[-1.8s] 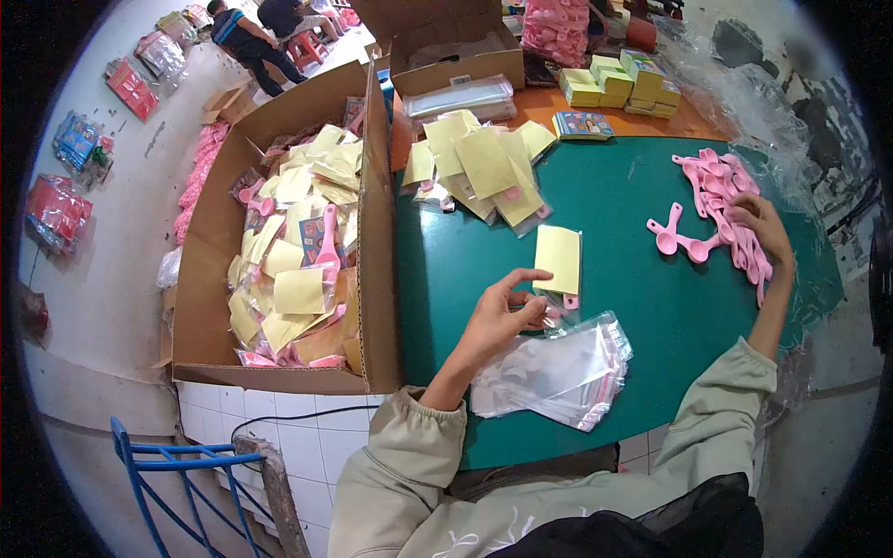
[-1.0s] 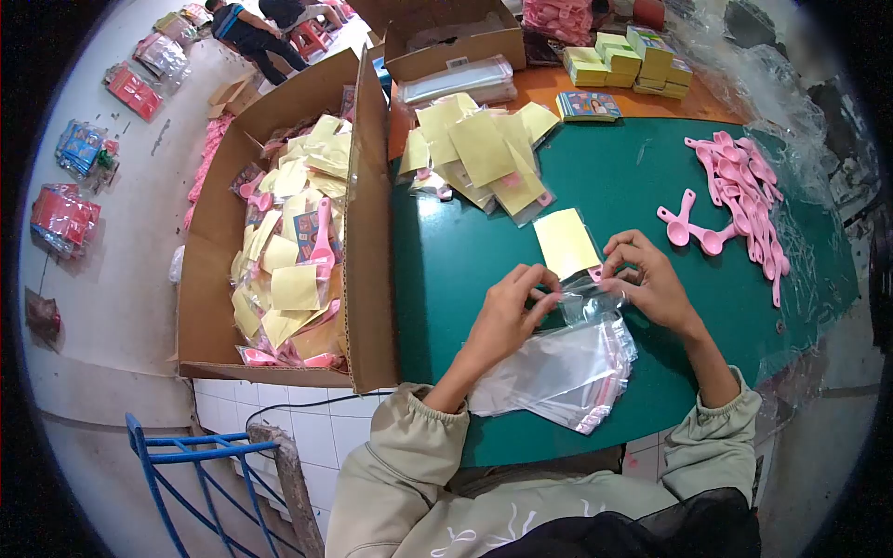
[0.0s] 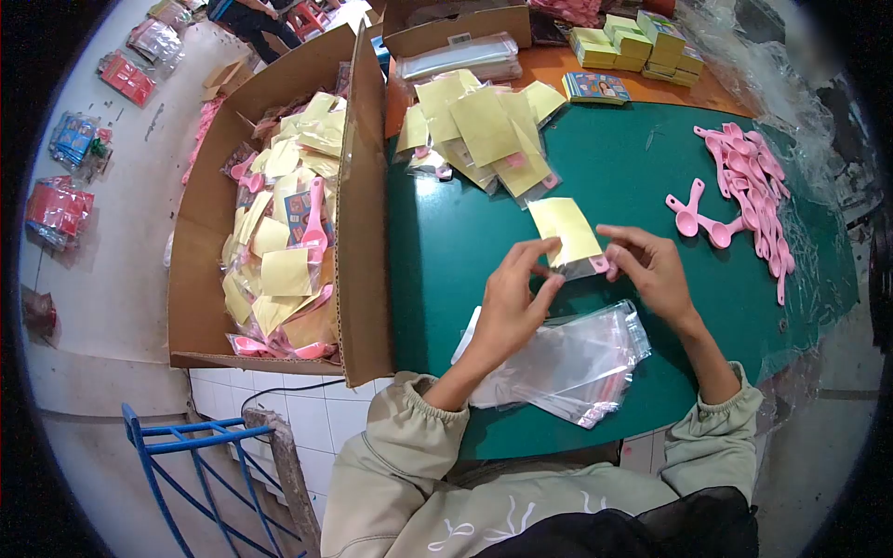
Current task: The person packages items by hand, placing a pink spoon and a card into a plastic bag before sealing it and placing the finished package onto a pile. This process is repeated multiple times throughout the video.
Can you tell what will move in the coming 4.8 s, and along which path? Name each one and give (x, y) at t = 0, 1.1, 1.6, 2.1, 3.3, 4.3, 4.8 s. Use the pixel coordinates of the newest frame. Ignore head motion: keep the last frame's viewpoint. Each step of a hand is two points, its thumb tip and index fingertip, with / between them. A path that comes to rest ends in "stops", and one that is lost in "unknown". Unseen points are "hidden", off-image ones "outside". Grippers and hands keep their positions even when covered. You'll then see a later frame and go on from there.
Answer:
clear packet with yellow-backed card and pink spoon: (567, 237) (464, 184) stops
pink plastic spoon: (691, 209) (622, 278) (632, 232) (607, 267) (540, 292) (543, 306) (532, 297)
clear plastic bag: hidden (569, 299) (564, 288) (574, 288) (553, 269) (557, 291) (551, 285)
picture card with yellow back: hidden hidden hidden hidden (594, 89) (646, 211) (630, 236)
left hand: (563, 282)/(557, 245) (563, 283)/(558, 275) (567, 273)/(553, 253) (575, 275)/(572, 249) (513, 239)/(550, 247) (563, 235)/(587, 244) (552, 238)/(570, 243)
right hand: (614, 252)/(601, 230) (629, 240)/(628, 225) (669, 210)/(676, 198) (631, 236)/(651, 222) (616, 87)/(627, 96) (680, 207)/(679, 190) (660, 235)/(661, 220)

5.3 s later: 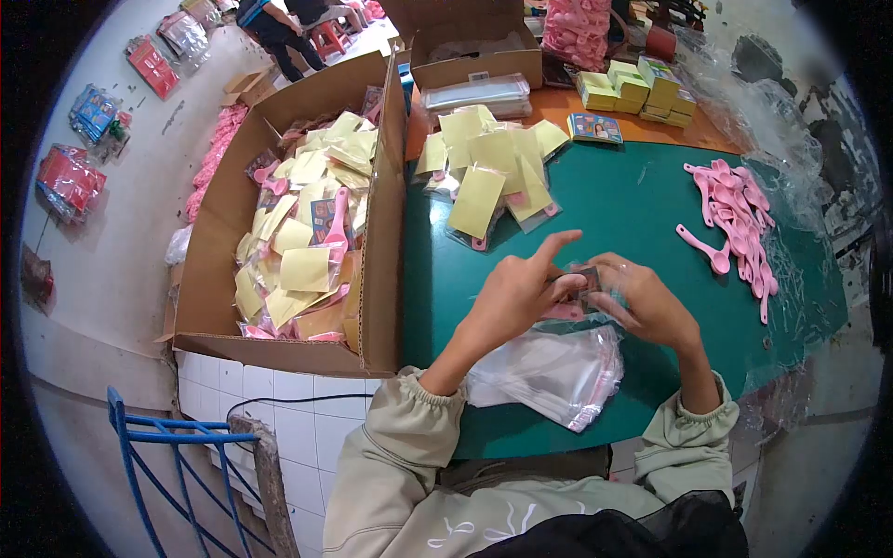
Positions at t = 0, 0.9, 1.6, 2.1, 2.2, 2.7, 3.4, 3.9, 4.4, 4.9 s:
pink plastic spoon: (558, 311) (588, 246) hidden hidden hidden hidden hidden hidden hidden hidden
clear plastic bag: (575, 296) (598, 245) (568, 250) (568, 250) (569, 250) (562, 257) (567, 250) (572, 258) (566, 258) (565, 255)
picture card with yellow back: (579, 283) (596, 237) (569, 239) (568, 239) (569, 240) (563, 246) (565, 239) (570, 249) stops
left hand: (577, 283)/(575, 234) (542, 264)/(529, 228) (551, 294)/(551, 264) (550, 294)/(550, 258) (551, 293)/(551, 259) (540, 279)/(530, 235) (554, 281)/(569, 271) (560, 300)/(556, 285) (558, 295)/(547, 285) (561, 289)/(551, 274)
right hand: (593, 297)/(591, 279) (620, 253)/(628, 250) (577, 306)/(577, 295) (565, 321)/(571, 307) (566, 324)/(572, 309) (590, 357)/(591, 340) (595, 293)/(596, 265) (602, 289)/(605, 280) (594, 275)/(598, 277) (593, 274)/(591, 261)

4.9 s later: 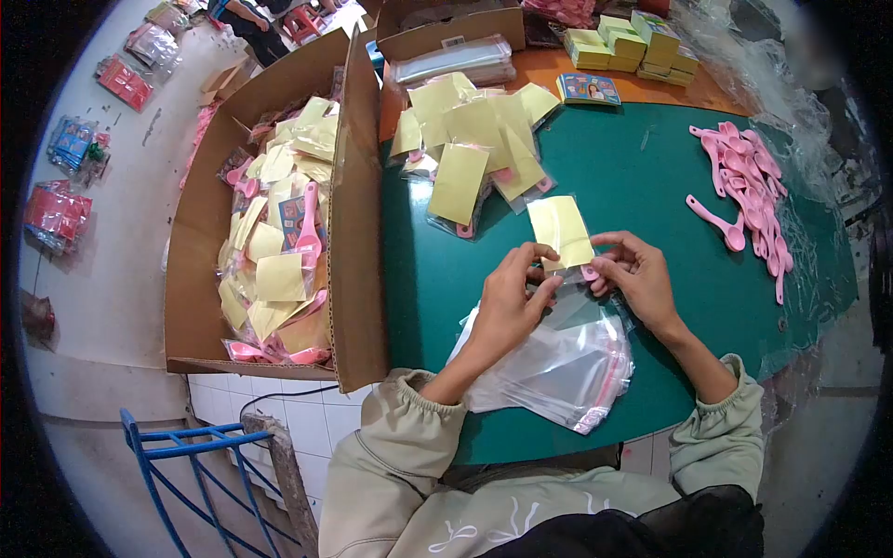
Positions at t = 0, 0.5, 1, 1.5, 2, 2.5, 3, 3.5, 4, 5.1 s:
clear packet with yellow-backed card and pink spoon: (458, 186) (458, 186) (429, 145) (425, 161) stops
clear plastic bag: (562, 240) (506, 181) (496, 143) (503, 186) stops
picture card with yellow back: (561, 233) (504, 172) (493, 136) (503, 182) stops
pink plastic spoon: (717, 222) (717, 222) (692, 224) (655, 227) (628, 239) (613, 258) (573, 308) (543, 303) (538, 308) (525, 297)
clear plastic bag: hidden (560, 287) (560, 287) (560, 300) (562, 298) (566, 290) (573, 296) (556, 281) (558, 285) (541, 288)
picture card with yellow back: hidden hidden hidden hidden hidden hidden (588, 87) (588, 87) (600, 95) (598, 252)
left hand: (560, 280)/(548, 263) (520, 225)/(509, 179) (506, 188)/(498, 161) (563, 281)/(559, 249) (576, 288)/(571, 266) (580, 273)/(582, 251) (577, 252)/(595, 269) (558, 251)/(579, 262) (562, 252)/(584, 256) (559, 256)/(571, 254)
right hand: (596, 260)/(593, 244) (663, 218)/(662, 196) (694, 223)/(686, 194) (687, 211)/(693, 201) (674, 217)/(675, 205) (647, 231)/(654, 213) (642, 281)/(615, 251) (602, 89)/(619, 96) (629, 89)/(629, 81) (634, 233)/(627, 217)

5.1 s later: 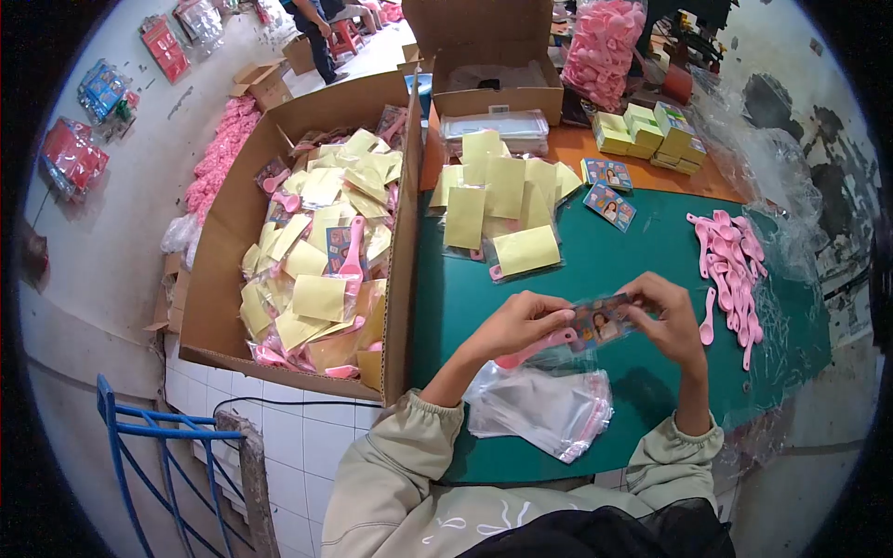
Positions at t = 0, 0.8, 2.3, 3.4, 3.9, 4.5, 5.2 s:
pink plastic spoon: (536, 347) (564, 338) hidden hidden hidden hidden hidden
clear plastic bag: (550, 342) (580, 322) (572, 289) (587, 298) (587, 295) (581, 295) (526, 240)
picture card with yellow back: (600, 321) (579, 324) (576, 288) (583, 298) (581, 304) (576, 305) (518, 250)
left hand: (568, 319)/(575, 318) (548, 338)/(548, 285) (553, 335)/(557, 297) (566, 340)/(580, 334) (576, 343)/(568, 338) (568, 337)/(563, 325) (568, 347)/(570, 322)
right hand: (627, 309)/(624, 297) (603, 332)/(613, 329) (564, 360)/(571, 347) (604, 345)/(608, 332) (609, 334)/(610, 334) (602, 331)/(600, 311) (700, 312)/(708, 290)

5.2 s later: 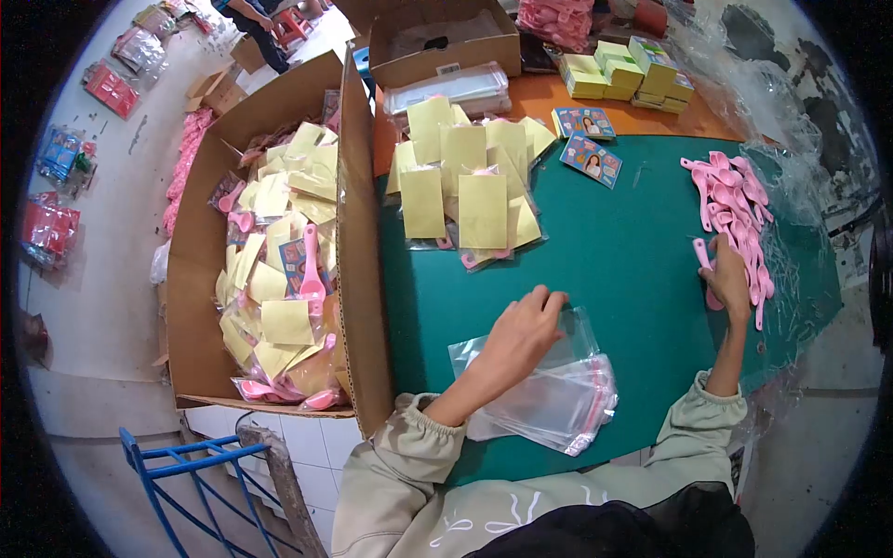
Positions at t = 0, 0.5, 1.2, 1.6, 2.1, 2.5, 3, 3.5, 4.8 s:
pink plastic spoon: (706, 272) (637, 276) (603, 296) (582, 317) (531, 334) (524, 333) (538, 337) (554, 339) hidden
clear plastic bag: (551, 345) (549, 347) (557, 340) (566, 332) (550, 318) (545, 319) (547, 339) (561, 342) (557, 275)
picture card with yellow back: (592, 160) (592, 160) (592, 160) (592, 160) (588, 158) (605, 213) (617, 302) (611, 326) (556, 261)
left hand: (559, 335)/(559, 307) (554, 339)/(549, 321) (564, 318)/(561, 290) (563, 313)/(570, 318) (538, 281)/(560, 297) (536, 282)/(556, 293) (559, 300)/(571, 306) (571, 318)/(574, 312) (542, 298)/(541, 266)
right hand: (706, 272)/(713, 245) (655, 242)/(655, 229) (624, 275)/(644, 252) (606, 294)/(617, 279) (597, 178)/(603, 158) (628, 226)/(619, 196) (655, 291)/(630, 268) (633, 326)/(636, 301) (586, 328)/(580, 300)

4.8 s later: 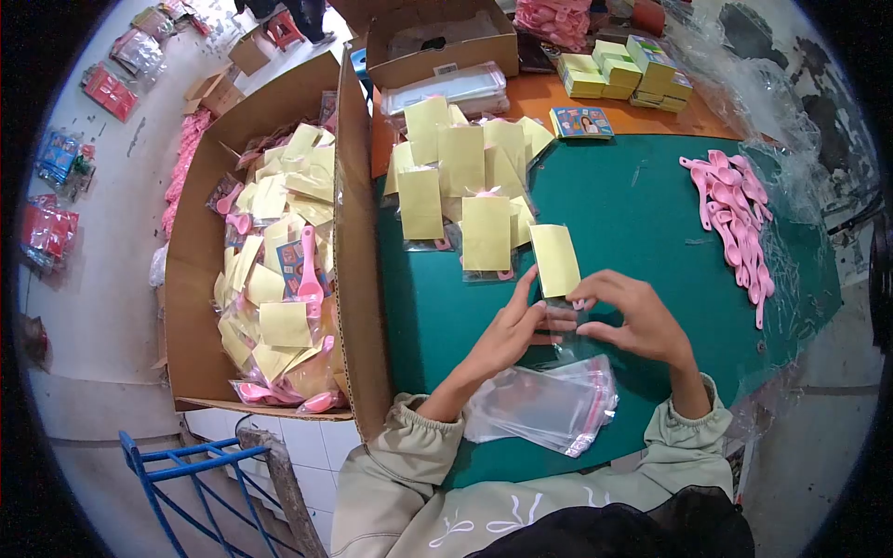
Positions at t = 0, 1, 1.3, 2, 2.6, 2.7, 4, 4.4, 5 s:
clear plastic bag: (557, 275) (555, 287) (553, 285) (552, 288) (551, 292) (553, 291) (556, 284) (557, 283) (429, 189)
picture card with yellow back: (555, 261) (554, 275) (550, 271) (551, 276) (551, 281) (551, 280) (553, 277) (555, 276) (425, 185)
left hand: (541, 299)/(540, 266) (549, 333)/(550, 284) (546, 325)/(549, 286) (543, 341)/(546, 299) (545, 331)/(564, 318) (549, 334)/(568, 328) (550, 318)/(538, 312) (550, 323)/(550, 289) (570, 384)/(577, 356)
right hand: (586, 329)/(580, 300) (565, 376)/(570, 362) (669, 360)/(672, 344) (561, 375)/(563, 356) (739, 250)/(739, 247) (767, 236)/(772, 232) (590, 300)/(596, 295) (601, 295)/(590, 266) (682, 235)/(687, 225)

